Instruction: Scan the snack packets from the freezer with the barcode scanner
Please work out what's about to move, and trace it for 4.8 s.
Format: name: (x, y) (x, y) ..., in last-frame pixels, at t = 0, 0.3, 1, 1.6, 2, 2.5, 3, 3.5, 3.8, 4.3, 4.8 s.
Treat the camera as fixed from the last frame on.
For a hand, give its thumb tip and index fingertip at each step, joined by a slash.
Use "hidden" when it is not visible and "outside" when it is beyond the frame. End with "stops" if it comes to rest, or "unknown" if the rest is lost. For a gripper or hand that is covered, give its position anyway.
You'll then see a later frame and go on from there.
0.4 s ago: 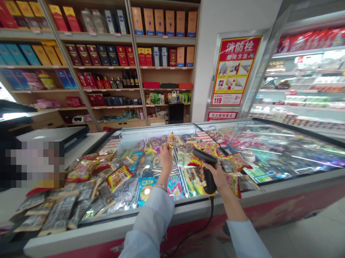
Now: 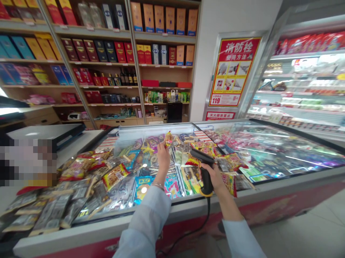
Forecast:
black handheld barcode scanner: (205, 171) (205, 172) (176, 180) (134, 193) (129, 199) (128, 201) (128, 198) (185, 179) (214, 175) (226, 174) (225, 177)
yellow and red snack packet: (168, 139) (169, 139) (121, 150) (46, 183) (45, 185) (47, 183) stops
left hand: (166, 147)/(166, 143) (166, 147)/(167, 143) (118, 158)/(117, 155) (40, 192)/(36, 189) (40, 195)/(33, 190) (34, 199)/(37, 195) (35, 199)/(32, 195) (122, 168)/(115, 160) (160, 157)/(155, 147) (186, 154)/(186, 150) (194, 161)/(192, 154)
right hand: (200, 163)/(201, 169) (199, 164)/(201, 169) (171, 172)/(173, 176) (129, 185)/(132, 190) (124, 189)/(126, 194) (122, 193)/(124, 196) (125, 190)/(126, 193) (181, 171)/(180, 173) (211, 167)/(212, 171) (223, 166)/(223, 169) (221, 168)/(222, 174)

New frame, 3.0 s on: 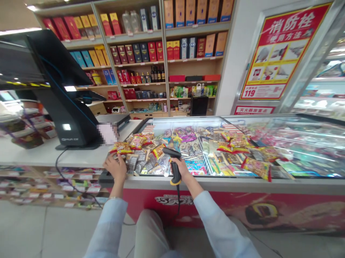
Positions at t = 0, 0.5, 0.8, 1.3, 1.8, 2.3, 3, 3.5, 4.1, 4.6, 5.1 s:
black handheld barcode scanner: (174, 165) (221, 156) (250, 157) (261, 160) (261, 162) (261, 162) (259, 159) (235, 158) (225, 161) (200, 158) (171, 156)
yellow and red snack packet: (225, 148) (225, 148) (225, 148) (225, 148) (225, 147) (223, 146) (211, 138) (191, 132) (192, 135) (144, 136) (132, 141)
left hand: (119, 156)/(116, 154) (169, 144)/(163, 137) (196, 140)/(193, 131) (218, 140)/(217, 137) (225, 148)/(222, 143) (219, 148)/(220, 140) (208, 140)/(205, 132) (186, 136)/(184, 132) (187, 140)/(185, 136) (140, 136)/(137, 133) (129, 146)/(127, 141)
right hand: (172, 159)/(172, 162) (219, 149)/(217, 152) (247, 150)/(247, 154) (259, 153)/(258, 156) (256, 154)/(256, 160) (258, 154)/(258, 159) (255, 151)/(256, 156) (232, 150)/(230, 154) (221, 153)/(220, 157) (196, 151)/(196, 154) (167, 151)/(168, 155)

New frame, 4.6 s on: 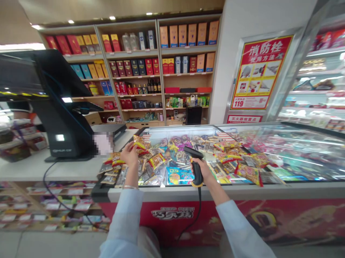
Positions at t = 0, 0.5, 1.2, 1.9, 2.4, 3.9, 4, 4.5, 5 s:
black handheld barcode scanner: (196, 166) (168, 165) (164, 169) (184, 158) hidden (248, 154) (247, 154) (221, 152) (197, 165)
yellow and red snack packet: (141, 145) (128, 151) (130, 156) stops
dark clear-wrapped snack packet: hidden hidden hidden hidden hidden (205, 142) (204, 140) (177, 142) (166, 142)
left hand: (136, 145)/(134, 142) (125, 155)/(124, 151) (132, 165)/(130, 156) (144, 155)/(140, 148) (195, 143)/(193, 137) (208, 150)/(206, 142) (205, 148)/(203, 139) (180, 147)/(177, 138) (166, 149)/(167, 139)
right hand: (192, 158)/(192, 162) (164, 160)/(165, 164) (160, 163)/(161, 167) (182, 153)/(181, 156) unknown

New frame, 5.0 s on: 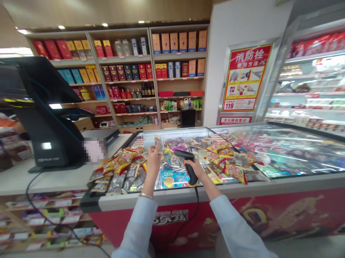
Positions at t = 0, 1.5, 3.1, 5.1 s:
black handheld barcode scanner: (189, 167) (153, 169) (154, 168) (242, 164)
left hand: (159, 153)/(159, 143) (121, 167)/(116, 159) (121, 166)/(113, 159) (214, 164)/(217, 155)
right hand: (185, 161)/(185, 164) (149, 164)/(150, 167) (150, 162)/(152, 166) (238, 158)/(237, 162)

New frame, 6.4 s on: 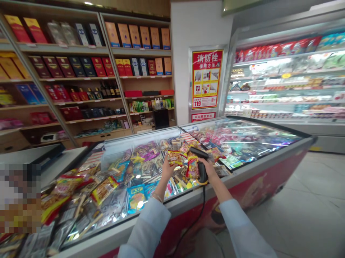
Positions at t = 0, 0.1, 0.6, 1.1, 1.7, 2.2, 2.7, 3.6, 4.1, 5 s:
black handheld barcode scanner: (201, 164) (200, 165) (184, 174) (163, 189) (162, 189) (128, 190) (114, 195) (117, 193) (117, 193) (182, 155)
yellow and red snack packet: (175, 158) (173, 157) (159, 150) (130, 163) (131, 162) (73, 167) (51, 189) (61, 187) stops
left hand: (177, 164)/(169, 153) (174, 163)/(167, 152) (156, 159)/(146, 147) (128, 173)/(117, 163) (129, 174)/(117, 165) (69, 182)/(49, 171) (57, 196)/(48, 186) (63, 201)/(49, 192) (62, 202)/(47, 194) (141, 164)/(134, 153)
right hand: (197, 158)/(199, 162) (196, 158)/(198, 163) (178, 166)/(180, 169) (157, 181)/(158, 186) (156, 182)/(158, 186) (122, 183)/(124, 187) (106, 190)/(109, 194) (111, 187)/(112, 194) (111, 187)/(111, 193) (177, 150)/(179, 154)

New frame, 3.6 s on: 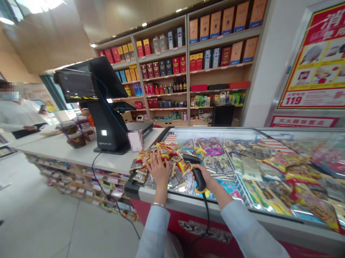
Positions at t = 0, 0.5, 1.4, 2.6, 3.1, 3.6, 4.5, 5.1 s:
black handheld barcode scanner: (197, 172) (197, 172) (296, 166) (337, 192) (342, 187) (290, 191) (266, 181) (212, 176)
dark clear-wrapped snack packet: hidden hidden hidden (263, 176) (235, 151) (229, 154) hidden hidden
left hand: (164, 160)/(159, 151) (164, 160)/(158, 151) (228, 156)/(223, 143) (266, 181)/(262, 172) (229, 151)/(232, 150) (225, 155)/(225, 151) (209, 152)/(210, 146) (182, 163)/(181, 157)
right hand: (192, 165)/(192, 170) (192, 165)/(192, 170) (287, 156)/(287, 162) (325, 178)/(326, 189) (330, 172)/(330, 183) (279, 177)/(279, 183) (258, 171)/(259, 175) (206, 168)/(207, 173)

